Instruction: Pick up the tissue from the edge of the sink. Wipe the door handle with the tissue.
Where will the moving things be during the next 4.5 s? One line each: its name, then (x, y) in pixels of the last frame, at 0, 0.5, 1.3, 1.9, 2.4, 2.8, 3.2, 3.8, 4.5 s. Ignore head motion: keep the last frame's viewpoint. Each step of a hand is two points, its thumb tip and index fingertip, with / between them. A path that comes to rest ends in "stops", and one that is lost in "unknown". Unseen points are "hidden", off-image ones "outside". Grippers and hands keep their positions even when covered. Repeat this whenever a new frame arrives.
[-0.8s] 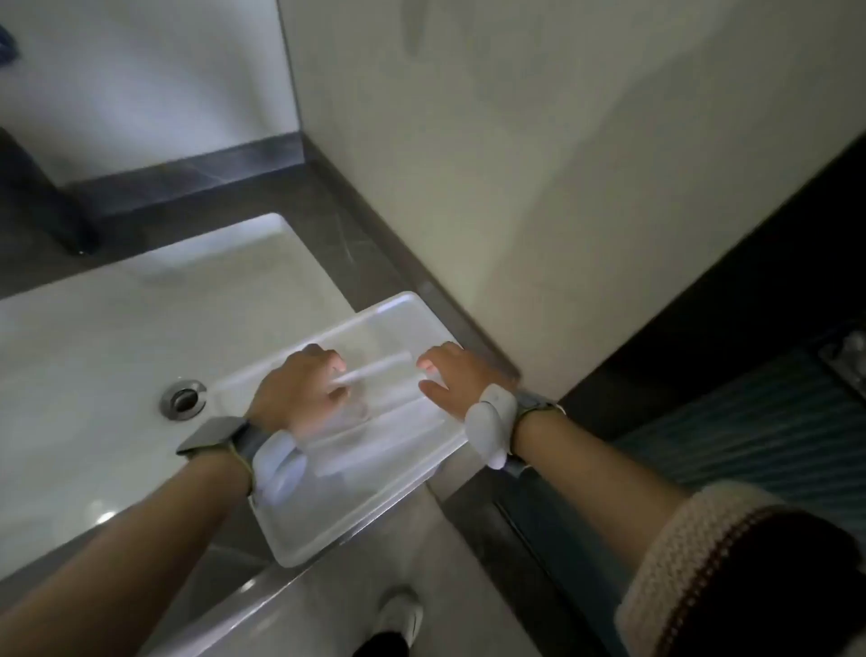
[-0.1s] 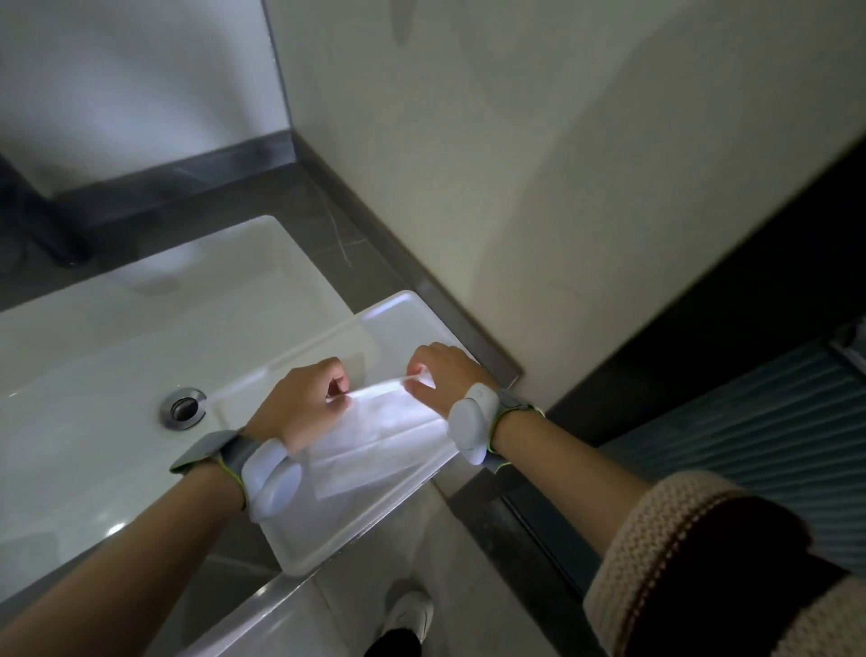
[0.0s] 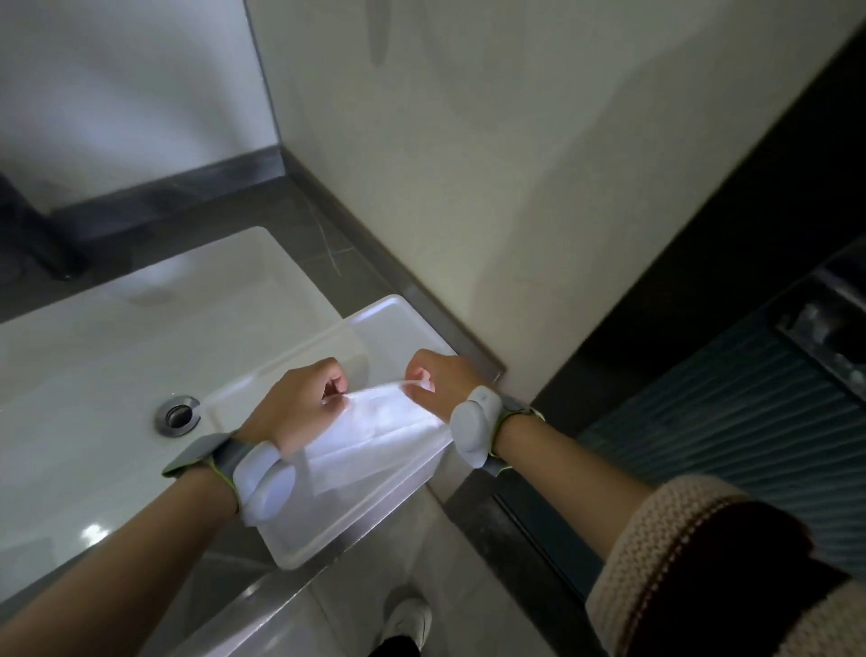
white tissue: (372, 433) (559, 492) outside (825, 364) (835, 384) (813, 364) (829, 386) (816, 368) (849, 396)
left hand: (341, 396)/(343, 394) (520, 441)/(528, 448) (858, 281)/(865, 289) (792, 362)/(841, 321) (761, 427)/(847, 348) (781, 385)/(839, 298) (758, 430)/(844, 340) (784, 404)/(835, 305) (785, 426)/outside
right hand: (403, 382)/(410, 378) (610, 450)/(602, 454) outside (817, 385)/(834, 310) (777, 442)/(825, 350) (783, 385)/(832, 302) (770, 445)/(829, 348) (779, 407)/(836, 312) (804, 442)/outside

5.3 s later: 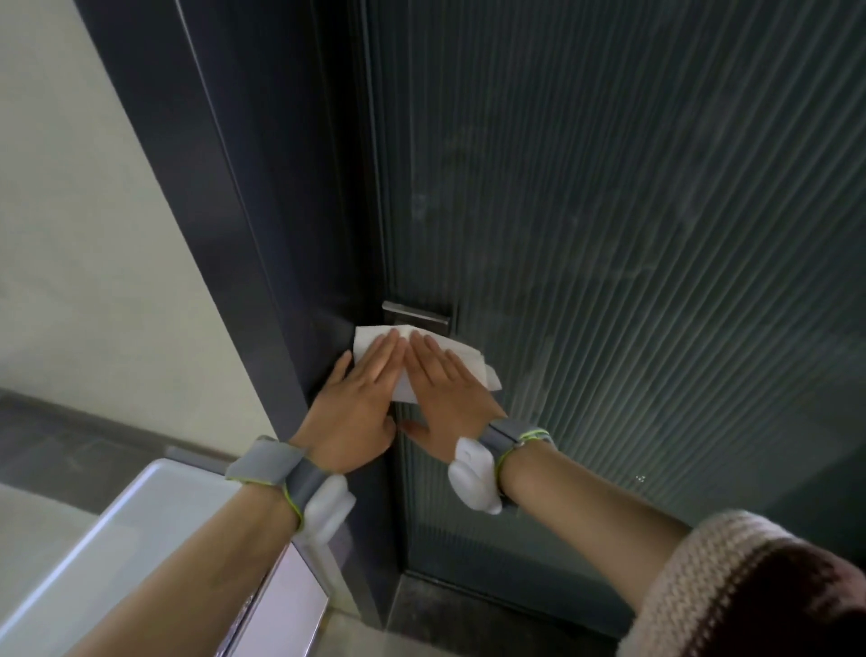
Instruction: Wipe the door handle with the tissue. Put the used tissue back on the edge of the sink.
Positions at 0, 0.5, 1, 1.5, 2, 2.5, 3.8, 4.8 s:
white tissue: (419, 366) (473, 383) (434, 372) (440, 370) (476, 387) (448, 381) (410, 486) (137, 595)
left hand: (391, 407)/(404, 333) (460, 419)/(465, 348) (409, 416)/(420, 342) (428, 410)/(431, 336) (460, 432)/(467, 356) (427, 415)/(435, 344) (381, 448)/(385, 446) (65, 616)/(69, 610)
right hand: (394, 414)/(406, 336) (458, 428)/(469, 352) (408, 424)/(422, 346) (421, 415)/(435, 341) (457, 439)/(470, 363) (426, 424)/(439, 352) (419, 456)/(420, 432) (176, 520)/(173, 504)

